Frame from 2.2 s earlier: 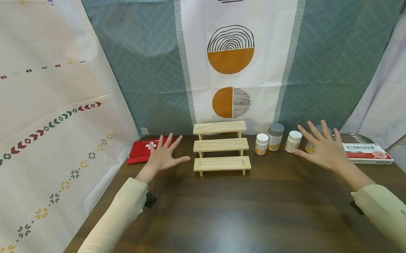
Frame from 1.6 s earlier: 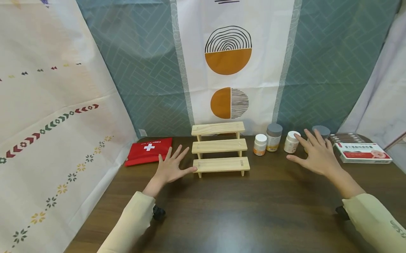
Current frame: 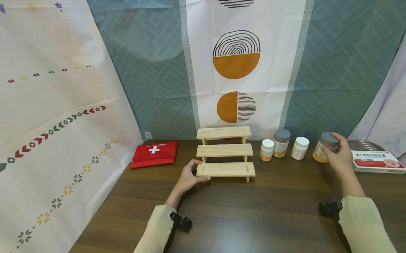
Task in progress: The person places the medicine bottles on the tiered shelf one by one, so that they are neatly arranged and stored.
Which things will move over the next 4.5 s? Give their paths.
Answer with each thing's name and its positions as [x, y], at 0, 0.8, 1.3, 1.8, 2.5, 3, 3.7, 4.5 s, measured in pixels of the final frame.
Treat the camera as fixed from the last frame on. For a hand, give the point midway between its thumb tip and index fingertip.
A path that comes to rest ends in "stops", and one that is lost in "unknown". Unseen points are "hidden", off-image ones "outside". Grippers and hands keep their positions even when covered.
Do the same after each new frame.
grey-capped bottle with yellow label: [325, 148] [325, 148] [325, 149] [328, 144] [317, 127] [291, 116] [228, 111] [206, 117]
right hand: [326, 138] [325, 138] [325, 138] [331, 135] [323, 116] [294, 102] [231, 98] [205, 106]

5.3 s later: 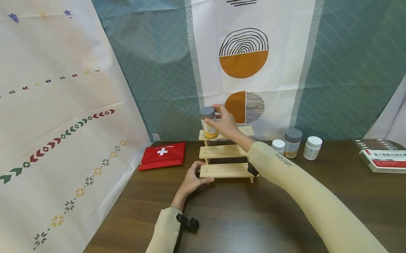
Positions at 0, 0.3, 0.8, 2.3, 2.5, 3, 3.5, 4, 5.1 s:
right hand: [207, 112] [207, 111] [210, 110] [281, 112] [300, 110] [320, 116] [315, 130] [311, 136] [311, 142]

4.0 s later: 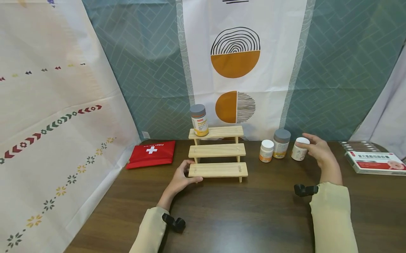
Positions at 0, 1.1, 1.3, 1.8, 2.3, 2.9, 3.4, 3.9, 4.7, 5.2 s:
small all-white medicine bottle: [300, 149] [301, 149] [301, 149] [305, 144] [313, 131] [300, 122] [273, 123] [256, 126] [237, 122] [231, 123]
right hand: [300, 137] [299, 143] [299, 143] [301, 137] [306, 126] [295, 116] [266, 119] [249, 123] [232, 117] [227, 118]

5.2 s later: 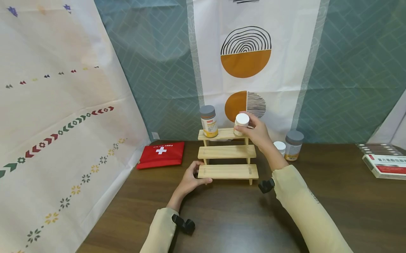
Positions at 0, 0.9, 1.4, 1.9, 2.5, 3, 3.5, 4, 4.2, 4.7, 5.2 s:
right hand: [237, 119] [236, 115] [235, 116] [236, 117] [244, 119] [257, 125] [268, 122] [288, 118] [295, 118] [299, 124] [293, 130]

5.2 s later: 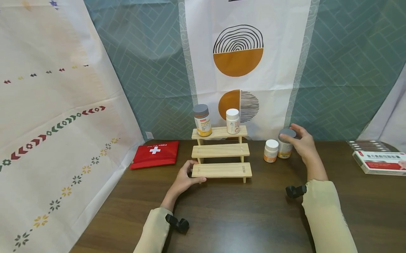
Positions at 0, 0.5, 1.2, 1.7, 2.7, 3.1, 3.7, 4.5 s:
grey-capped bottle with orange label: [286, 143] [286, 143] [287, 143] [287, 143] [291, 131] [283, 126] [258, 130] [210, 138]

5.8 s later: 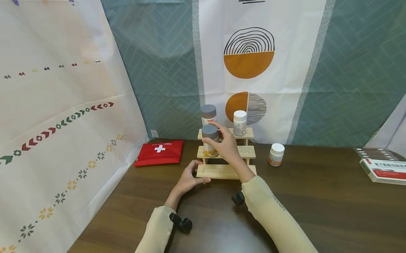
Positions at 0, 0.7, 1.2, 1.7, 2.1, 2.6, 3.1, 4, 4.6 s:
right hand: [204, 131] [205, 130] [206, 130] [212, 129] [220, 133] [239, 136] [260, 133] [275, 144] [276, 147]

